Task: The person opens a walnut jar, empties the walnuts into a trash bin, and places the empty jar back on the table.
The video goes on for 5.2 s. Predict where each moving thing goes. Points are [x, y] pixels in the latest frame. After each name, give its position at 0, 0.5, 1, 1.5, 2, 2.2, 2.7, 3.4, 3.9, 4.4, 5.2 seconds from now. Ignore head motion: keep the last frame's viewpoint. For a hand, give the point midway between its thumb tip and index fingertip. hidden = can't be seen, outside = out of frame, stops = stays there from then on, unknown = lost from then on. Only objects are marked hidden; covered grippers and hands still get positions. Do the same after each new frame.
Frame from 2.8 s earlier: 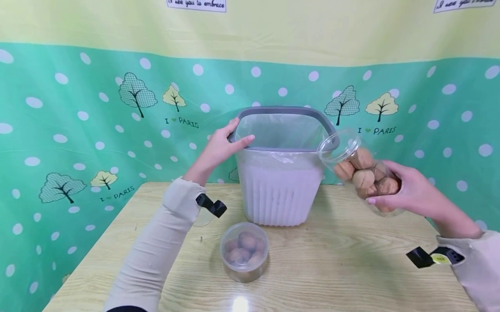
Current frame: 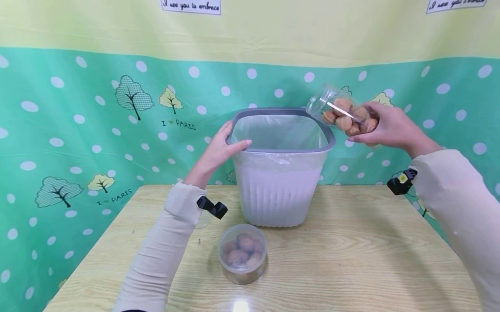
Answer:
clear plastic jar: [343, 114] [341, 107] [338, 106] [334, 106] [332, 108] [330, 107] [326, 109] [322, 110] stops
bunch of light brown walnuts: [349, 117] [348, 112] [341, 110] [337, 110] [333, 111] [333, 111] [327, 112] [323, 112] [321, 112] [322, 113] [318, 116]
right hand: [353, 127] [352, 120] [351, 117] [349, 115] [347, 114] [346, 110] [342, 109] [338, 111] stops

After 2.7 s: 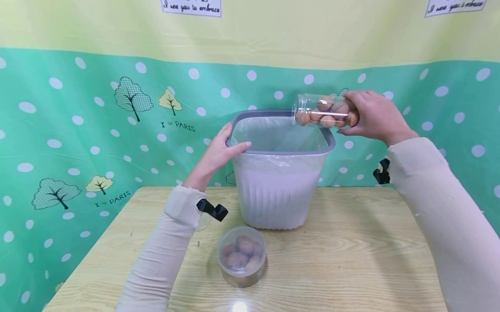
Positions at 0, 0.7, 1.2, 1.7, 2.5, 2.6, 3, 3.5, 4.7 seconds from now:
bunch of light brown walnuts: [327, 114] [323, 114] [321, 114] [322, 115] [318, 118] stops

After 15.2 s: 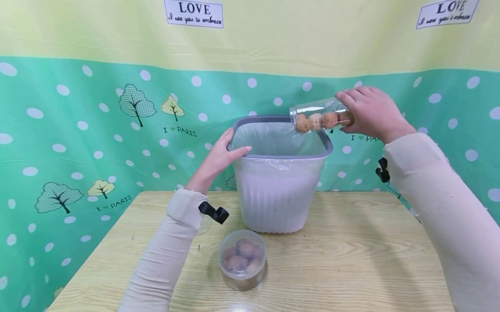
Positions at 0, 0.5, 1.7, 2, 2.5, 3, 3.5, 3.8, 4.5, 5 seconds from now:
bunch of light brown walnuts: [322, 121] [322, 124] [316, 126] [317, 127] [316, 128] [315, 128] [314, 128] [314, 128] [315, 132] [303, 134]

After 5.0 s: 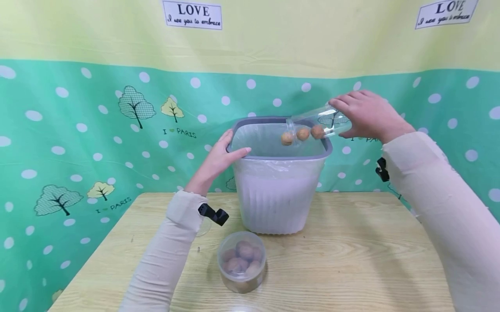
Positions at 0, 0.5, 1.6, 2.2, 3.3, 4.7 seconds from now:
clear plastic jar: [319, 123] [322, 124] [317, 123] [316, 124] [316, 125] [337, 112]
right hand: [333, 120] [335, 120] [334, 119] [332, 119] [332, 120] [352, 116]

